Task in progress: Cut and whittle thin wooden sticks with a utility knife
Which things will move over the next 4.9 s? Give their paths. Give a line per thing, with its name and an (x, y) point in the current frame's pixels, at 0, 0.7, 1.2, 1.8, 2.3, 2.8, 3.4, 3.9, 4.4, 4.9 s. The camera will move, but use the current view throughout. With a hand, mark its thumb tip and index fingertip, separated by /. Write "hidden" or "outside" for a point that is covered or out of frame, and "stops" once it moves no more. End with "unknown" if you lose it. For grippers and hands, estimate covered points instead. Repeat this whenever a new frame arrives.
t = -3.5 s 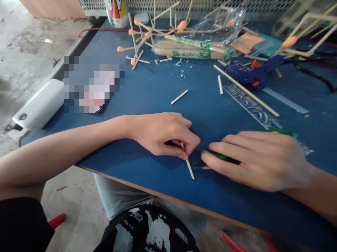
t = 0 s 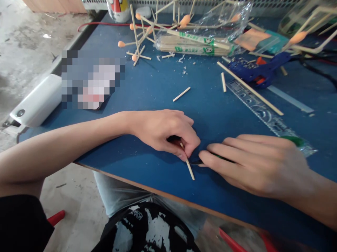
green utility knife: (234, 157) (231, 158) (234, 157) (233, 154) (247, 147) (264, 130) (290, 106) stops
thin wooden stick: (188, 162) (189, 162) (190, 163) (192, 160) (198, 161) (201, 146) (202, 117) (198, 131) (201, 136) (205, 122)
left hand: (187, 160)/(180, 164) (188, 158)/(181, 162) (189, 160)/(181, 162) (191, 157)/(182, 161) (197, 160)/(187, 162) (200, 149)/(188, 145) (201, 120)/(194, 120) (193, 130)/(190, 132) (197, 135)/(192, 136) (206, 127)/(200, 122)
right hand: (211, 153)/(202, 157) (207, 157)/(199, 159) (204, 156)/(201, 159) (222, 154)/(203, 158) (211, 158)/(207, 153) unknown

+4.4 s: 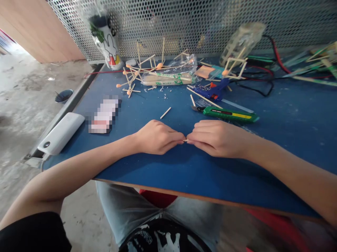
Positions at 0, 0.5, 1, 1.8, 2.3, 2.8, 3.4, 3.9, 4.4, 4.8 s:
green utility knife: (227, 114) (227, 114) (227, 114) (227, 114) (221, 112) (222, 111) (207, 139) (203, 142) stops
thin wooden stick: (185, 141) (185, 131) (188, 138) (185, 142) (181, 132) (182, 129) (184, 146) stops
short wooden stick piece: hidden hidden hidden (200, 130) (192, 133) (192, 133) hidden hidden hidden hidden
left hand: (181, 140)/(180, 142) (184, 134)/(182, 131) (184, 138)/(182, 138) (186, 144)/(185, 143) (183, 136)/(184, 136) (186, 134)/(184, 133) (193, 153)/(184, 151) (196, 153)/(179, 152) stops
right hand: (189, 141)/(189, 145) (188, 131)/(189, 134) (194, 140)/(195, 144) (201, 129)/(191, 128) (208, 116)/(214, 111) (206, 113)/(205, 105) (189, 151)/(193, 136) (186, 151)/(193, 139) stops

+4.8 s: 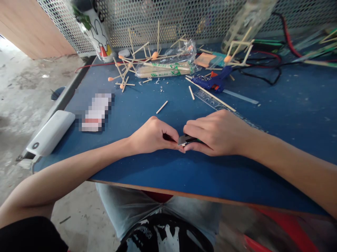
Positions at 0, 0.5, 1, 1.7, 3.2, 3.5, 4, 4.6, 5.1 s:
left hand: (195, 151)/(176, 150) (189, 148)/(176, 150) (191, 148)/(175, 150) (184, 148)/(180, 150) (181, 145)/(179, 150) (181, 146)/(181, 151) (185, 146)/(184, 150) (191, 147)/(175, 148) (189, 143)/(174, 148)
right hand: (183, 148)/(190, 136) (181, 145)/(191, 136) (182, 146)/(193, 137) (185, 149)/(189, 137) (182, 148)/(194, 138) (184, 150)/(194, 138) (187, 150)/(197, 134) (184, 143)/(193, 132) (182, 143)/(191, 133)

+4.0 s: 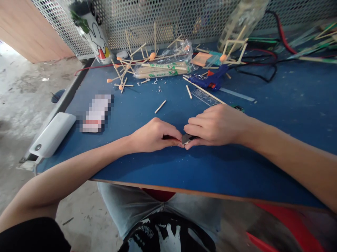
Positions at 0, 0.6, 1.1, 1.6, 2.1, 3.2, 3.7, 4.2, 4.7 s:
green utility knife: (203, 133) (202, 132) (201, 134) (199, 133) (201, 131) (199, 130) (198, 132) (195, 131) (197, 142)
thin wooden stick: (183, 145) (182, 141) (181, 140) (180, 139) (183, 137) (182, 136) (181, 139) (179, 137) (180, 134)
left hand: (184, 144)/(183, 148) (190, 145)/(174, 147) (187, 141)/(173, 147) (182, 137)/(175, 143) (185, 141)/(183, 142) (195, 145)/(172, 144) (195, 145)/(172, 144) (194, 143)/(164, 142) (191, 139)/(177, 139)
right hand: (185, 148)/(196, 132) (182, 141)/(191, 130) (180, 141)/(190, 131) (180, 139)/(189, 132) (183, 142)/(189, 128) (181, 134)/(187, 126) (180, 142)/(187, 127) (178, 135)/(185, 130) (184, 133)/(188, 134)

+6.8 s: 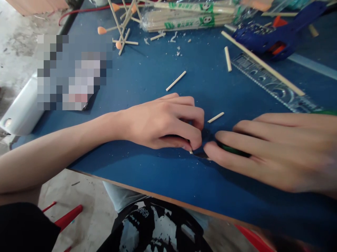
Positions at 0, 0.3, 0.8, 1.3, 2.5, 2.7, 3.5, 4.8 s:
green utility knife: hidden (243, 150) (243, 150) (238, 143) (251, 154) (250, 154) (255, 154) (254, 155)
thin wooden stick: (190, 150) (190, 150) (190, 148) (191, 146) (188, 161) stops
left hand: (195, 147)/(189, 152) (194, 144)/(193, 155) (196, 143)/(192, 155) (197, 143)/(194, 151) (191, 157)/(190, 168) (192, 157)/(190, 170) (195, 157)/(191, 170) (187, 151)/(183, 159)

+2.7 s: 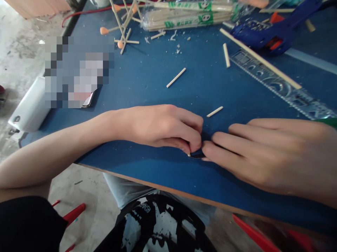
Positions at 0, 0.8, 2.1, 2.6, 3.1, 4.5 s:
green utility knife: (247, 146) (253, 145) (252, 146) (252, 147) (257, 147) (261, 145)
left hand: (192, 149)/(191, 161) (195, 149)/(192, 162) (188, 144)/(184, 152) (189, 143)/(187, 155) (191, 147)/(188, 155) (189, 146)/(187, 163)
right hand: (214, 148)/(212, 153) (225, 147)/(215, 155) (221, 148)/(211, 153) (218, 149)/(211, 155) (217, 147)/(211, 154) (216, 144)/(218, 155)

